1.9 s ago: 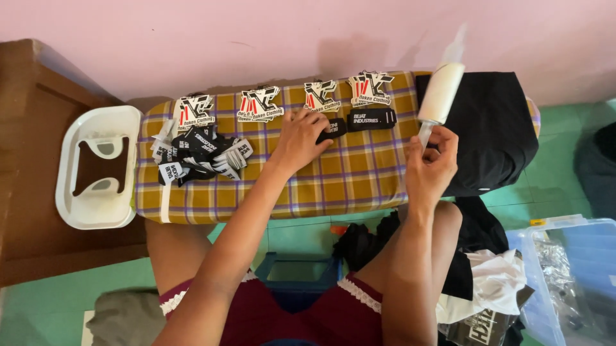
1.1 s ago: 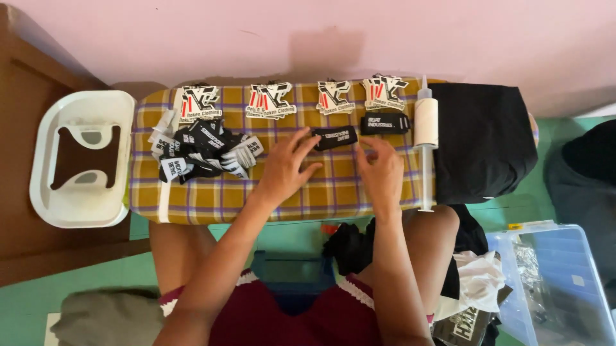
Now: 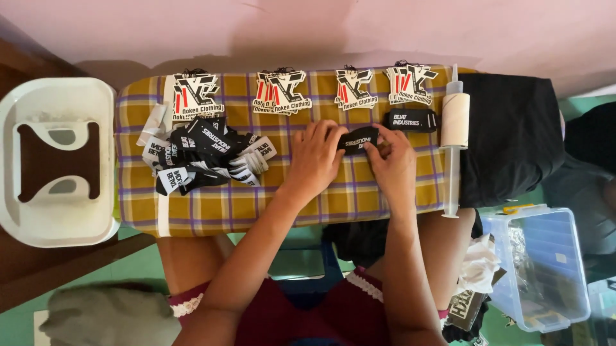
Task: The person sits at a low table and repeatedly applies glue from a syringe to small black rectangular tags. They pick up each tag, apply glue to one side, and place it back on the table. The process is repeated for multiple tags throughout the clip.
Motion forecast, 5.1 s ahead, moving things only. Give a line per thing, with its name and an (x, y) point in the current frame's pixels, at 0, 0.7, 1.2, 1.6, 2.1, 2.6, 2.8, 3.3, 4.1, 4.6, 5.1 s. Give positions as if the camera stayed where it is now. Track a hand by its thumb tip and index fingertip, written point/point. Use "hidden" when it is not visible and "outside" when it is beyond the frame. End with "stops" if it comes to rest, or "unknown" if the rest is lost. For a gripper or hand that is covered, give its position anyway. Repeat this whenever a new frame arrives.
stack of black fabric labels: (356, 140) (327, 151) (327, 155) (306, 151) (307, 154) (326, 157) (328, 158) (329, 153) (342, 155) (355, 122) (356, 119)
left hand: (341, 152)/(346, 132) (303, 161)/(325, 138) (325, 165)/(321, 150) (315, 168)/(311, 151) (312, 161)/(296, 156) (325, 162)/(326, 150) (324, 163)/(325, 154) (321, 159)/(325, 153) (327, 159)/(329, 152) (350, 127)/(354, 119) (336, 136)/(338, 133)
right hand: (366, 146)/(374, 128) (337, 160)/(332, 137) (334, 159)/(333, 149) (318, 166)/(318, 157) (319, 168)/(331, 158) (336, 163)/(339, 153) (341, 162)/(338, 152) (342, 162)/(362, 128) (358, 157)/(362, 147) (403, 143)/(409, 140) (456, 145)/(464, 141)

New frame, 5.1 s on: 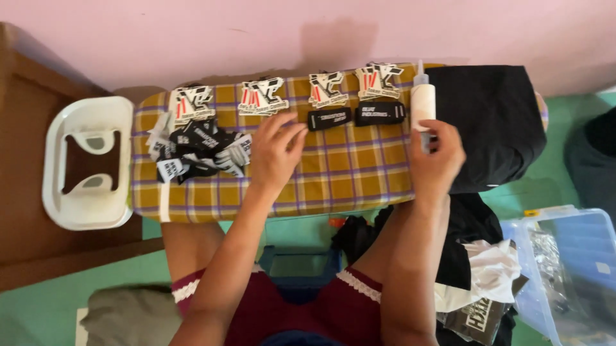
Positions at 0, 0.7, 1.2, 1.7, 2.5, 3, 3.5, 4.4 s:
syringe-like plastic tool with cream roll: (424, 110) (423, 110) (424, 109) (436, 108) (318, 169) (318, 163) (323, 159) (347, 148)
black Bejat Industries label: (202, 136) (253, 150) (296, 163) (304, 178) (287, 178) (289, 180) (292, 177) (297, 174)
left hand: (302, 129)/(303, 125) (216, 147)/(214, 143) (283, 175)/(285, 177) (298, 194)/(294, 183) (292, 187)/(288, 182) (290, 185)/(288, 183) (288, 184)/(286, 183) (285, 188)/(285, 185)
right hand: (417, 130)/(422, 126) (411, 150)/(446, 140) (409, 153)/(439, 144) (424, 148)/(436, 147) (322, 209)/(331, 198) (325, 202)/(334, 187) (332, 202)/(341, 186) (348, 188)/(355, 178)

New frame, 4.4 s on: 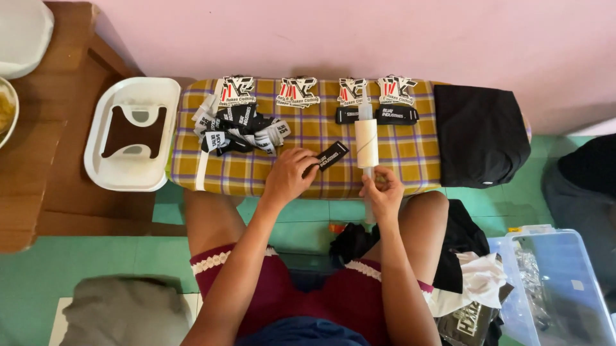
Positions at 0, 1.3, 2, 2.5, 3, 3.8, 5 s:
syringe-like plastic tool with cream roll: (367, 145) (369, 144) (370, 147) (370, 145) (365, 150) (340, 163) (350, 170)
black Bejat Industries label: (329, 156) (330, 157) (330, 160) (329, 159) (327, 162) (320, 168) (322, 168)
left hand: (317, 167)/(317, 166) (318, 167)/(319, 163) (318, 167)/(320, 163) (318, 168)/(319, 164) (319, 171)/(320, 166) (317, 179)/(316, 181) (316, 179)/(315, 181)
right hand: (367, 177)/(374, 170) (366, 174)/(372, 169) (368, 175)/(373, 171) (368, 173)/(372, 169) (365, 180)/(370, 175) (345, 198)/(352, 187) (348, 204)/(356, 195)

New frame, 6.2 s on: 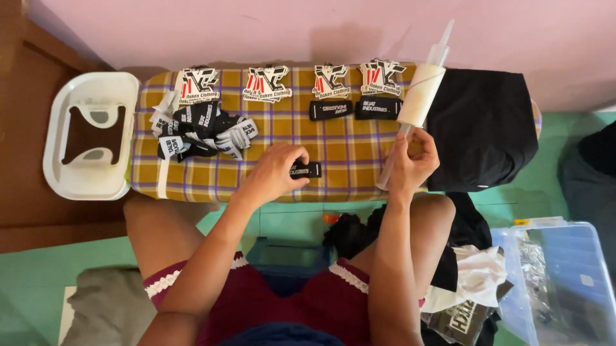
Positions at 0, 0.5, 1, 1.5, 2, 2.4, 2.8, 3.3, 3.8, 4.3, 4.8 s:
syringe-like plastic tool with cream roll: (420, 98) (418, 97) (417, 98) (426, 98) (441, 100) (443, 98) (436, 99) (432, 100) (380, 102) (340, 110) (349, 111)
stack of black fabric labels: (331, 110) (331, 110) (331, 110) (331, 110) (331, 110) (331, 110) (328, 109) (330, 112) (324, 139) (309, 168) (312, 162)
black Bejat Industries label: (303, 170) (325, 112) (325, 145) (345, 146) (393, 106) (392, 105) (380, 108) stops
left hand: (306, 184)/(304, 166) (328, 126)/(324, 120) (323, 159)/(322, 145) (339, 161)/(346, 145) (385, 115)/(388, 104) (390, 121)/(383, 106) (328, 109)/(310, 103) (328, 119)/(320, 112) (317, 154)/(304, 150) (305, 173)/(293, 166) (300, 166)/(302, 156)
right hand: (399, 134)/(408, 131) (398, 134)/(407, 130) (396, 133)/(407, 130) (403, 134)/(412, 130) (420, 133)/(423, 131) (420, 134)/(423, 132) (416, 133)/(420, 131) (413, 133)/(418, 131) (354, 150)/(374, 138) (328, 159)/(346, 146) (333, 163)/(351, 148)

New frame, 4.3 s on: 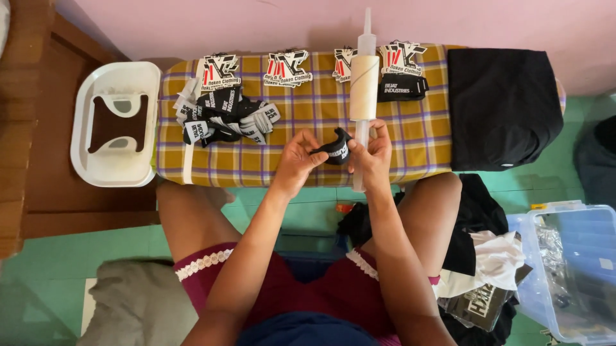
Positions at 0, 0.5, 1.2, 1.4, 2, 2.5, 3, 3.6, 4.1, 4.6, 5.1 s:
syringe-like plastic tool with cream roll: (364, 90) (373, 91) (353, 103) (350, 106) (376, 100) (359, 102) (389, 91) (431, 85) (425, 84) (420, 84) (417, 88)
stack of black fabric labels: (332, 150) (334, 144) (341, 152) (339, 153) (349, 167) (344, 169) (342, 133) (352, 92) (348, 93) (348, 93) (341, 94)
left hand: (330, 154)/(317, 148) (324, 147)/(325, 139) (330, 149)/(333, 144) (335, 150)/(337, 144) (328, 167)/(334, 160) (323, 170)/(332, 154) (327, 134)/(325, 126) (342, 88)/(341, 82) (349, 95)/(346, 86) (357, 106)/(350, 92) (248, 108)/(247, 100)
right hand: (352, 140)/(369, 127) (358, 144)/(374, 129) (346, 159)/(361, 135) (346, 162)/(360, 136) (367, 168)/(366, 146) (375, 163)/(369, 163) (367, 132)/(388, 125) (402, 127)/(424, 121) (397, 127)/(418, 120) (394, 127)/(416, 121) (393, 128)/(413, 123)

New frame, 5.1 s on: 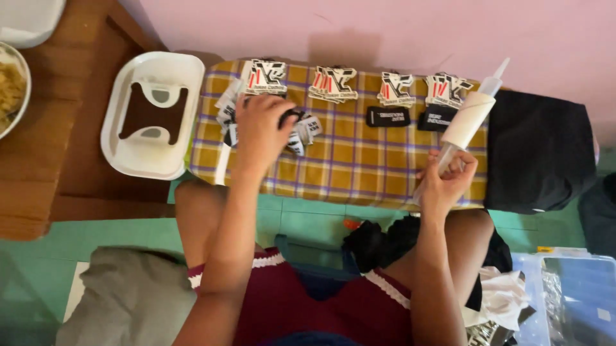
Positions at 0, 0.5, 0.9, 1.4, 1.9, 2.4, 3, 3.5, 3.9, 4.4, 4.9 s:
syringe-like plastic tool with cream roll: (467, 122) (468, 126) (467, 124) (421, 142) (380, 182) (385, 181) (390, 178) (386, 179) (396, 178) (375, 172) (376, 169)
black Bejat Industries label: hidden hidden (343, 135) (352, 173) (348, 173) (350, 172) (353, 173) (353, 173) (351, 161) (353, 170) (351, 170)
left hand: (297, 117)/(297, 109) (270, 118)/(272, 119) (329, 147)/(337, 147) (348, 183)/(343, 174) (344, 178)/(337, 177) (345, 178)/(338, 178) (344, 177)/(336, 177) (345, 176)/(339, 176) (341, 169)/(354, 159) (351, 179)/(352, 153) (348, 182)/(342, 131)
right hand: (434, 156)/(457, 155) (435, 156)/(453, 161) (436, 156)/(454, 157) (400, 179)/(417, 176) (374, 228)/(385, 213) (383, 231)/(393, 215) (387, 228)/(397, 213) (384, 227)/(394, 213) (386, 224)/(398, 212) (375, 217)/(380, 206) (372, 213)/(379, 208)

